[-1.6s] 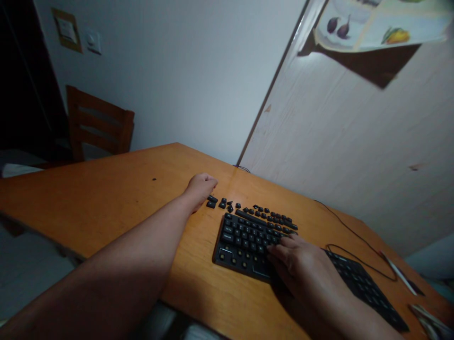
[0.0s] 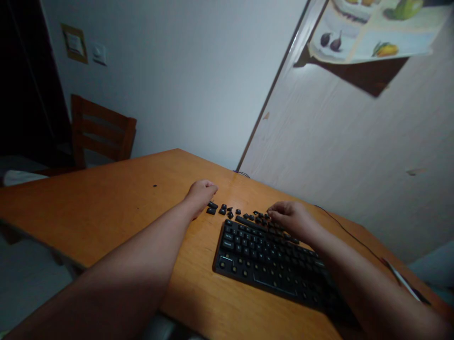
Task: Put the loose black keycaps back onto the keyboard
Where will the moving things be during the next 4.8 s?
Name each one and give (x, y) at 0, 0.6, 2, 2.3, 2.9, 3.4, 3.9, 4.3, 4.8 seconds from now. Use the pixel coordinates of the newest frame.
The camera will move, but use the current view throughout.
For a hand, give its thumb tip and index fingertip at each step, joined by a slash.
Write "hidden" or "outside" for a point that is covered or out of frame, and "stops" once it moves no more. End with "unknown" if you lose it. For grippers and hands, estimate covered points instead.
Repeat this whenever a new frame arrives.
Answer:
black square keycap: hidden hidden (253, 214) (255, 212) (278, 258) (276, 259) stops
right hand: (270, 215)/(268, 219) (257, 214)/(260, 215) (256, 216)/(256, 216) (260, 212)/(257, 209) (284, 264)/(279, 267) (282, 266)/(282, 277) (290, 283)/(275, 261) (289, 285)/(272, 262) (293, 276)/(279, 269)

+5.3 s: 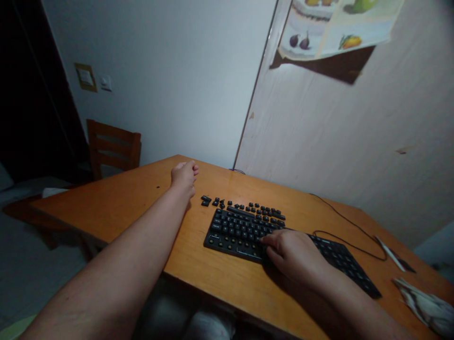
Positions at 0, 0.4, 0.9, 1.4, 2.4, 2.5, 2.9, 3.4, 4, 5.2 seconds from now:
black square keycap: hidden hidden (251, 204) (250, 205) (266, 238) stops
left hand: (195, 163)/(194, 165) (200, 163)/(200, 164) (204, 166)/(203, 166) (207, 166)/(207, 168) (208, 167)/(207, 170) stops
right hand: (272, 246)/(261, 245) (278, 213)/(271, 213) (252, 203)/(255, 203) (249, 204)/(250, 202) (271, 242)/(270, 246) (270, 243)/(270, 248) (270, 243)/(271, 251) (278, 261)/(263, 241) (277, 251)/(272, 257) (259, 207)/(257, 204)

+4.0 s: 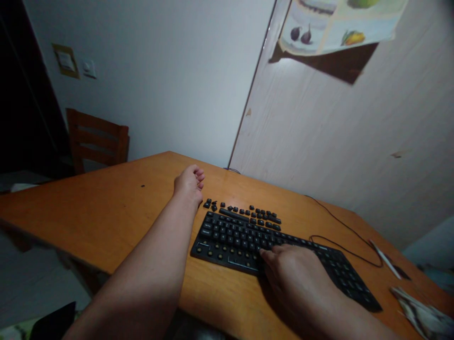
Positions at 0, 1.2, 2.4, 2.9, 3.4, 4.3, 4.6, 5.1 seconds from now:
black square keycap: (252, 208) (252, 206) (267, 249) stops
right hand: (272, 261)/(267, 267) (254, 210)/(252, 206) (272, 254)/(270, 258) (270, 253)/(272, 263) (281, 278)/(263, 253) (281, 265)/(273, 268) (279, 224)/(273, 222) (260, 211)/(259, 209)

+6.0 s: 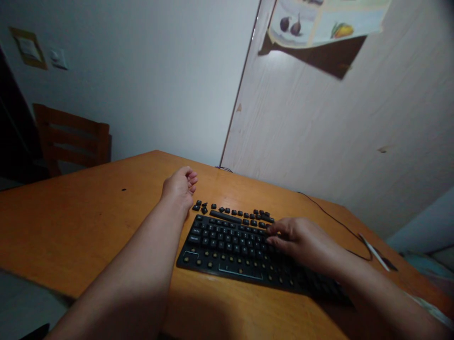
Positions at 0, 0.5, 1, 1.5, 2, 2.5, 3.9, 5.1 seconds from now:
black square keycap: (268, 234) (268, 253) stops
black square keycap: (256, 212) (256, 212) (256, 212) (256, 212) (256, 212) (256, 211) (275, 255) (274, 257)
right hand: (272, 241)/(267, 240) (273, 259)/(272, 265) (275, 258)/(272, 266) (285, 259)/(273, 252) (268, 214)/(266, 213) (259, 213)/(256, 212) (282, 260)/(281, 268) (290, 269)/(278, 266)

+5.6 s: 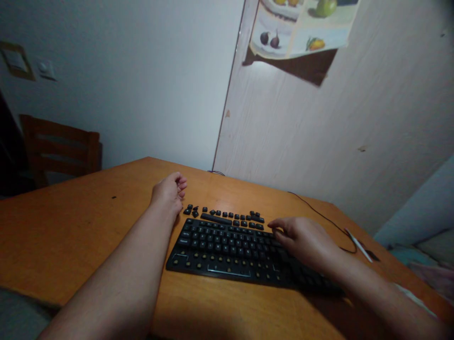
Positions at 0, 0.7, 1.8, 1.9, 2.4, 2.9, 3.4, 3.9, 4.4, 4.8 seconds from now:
black square keycap: (252, 213) (252, 212) (266, 228) (272, 238) (270, 255) stops
right hand: (278, 231)/(269, 229) (254, 213)/(251, 211) (270, 232)/(266, 230) (275, 245)/(270, 244) (275, 259)/(275, 266) (277, 258)/(276, 266) (286, 263)/(273, 255) (269, 215)/(266, 213) (259, 215)/(257, 214) (262, 216)/(260, 217)

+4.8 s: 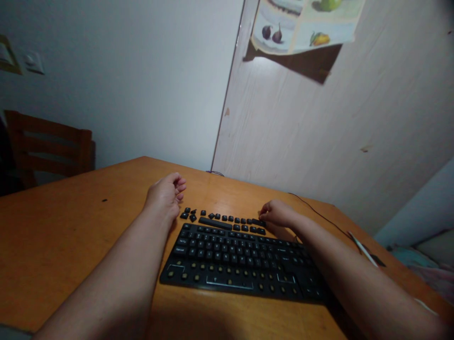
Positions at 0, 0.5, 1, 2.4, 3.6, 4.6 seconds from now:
black square keycap: (261, 215) (278, 237) (289, 253) (283, 244) (288, 249) (290, 259)
left hand: (182, 177)/(180, 178) (181, 177)/(181, 178) (193, 175)/(190, 178) (277, 248)/(279, 243) (280, 228)/(284, 261) (248, 195)/(245, 199)
right hand: (263, 219)/(261, 219) (281, 241)/(274, 239) (291, 254)/(283, 256) (284, 242)/(281, 253) (285, 255)/(276, 247) (293, 263)/(284, 259)

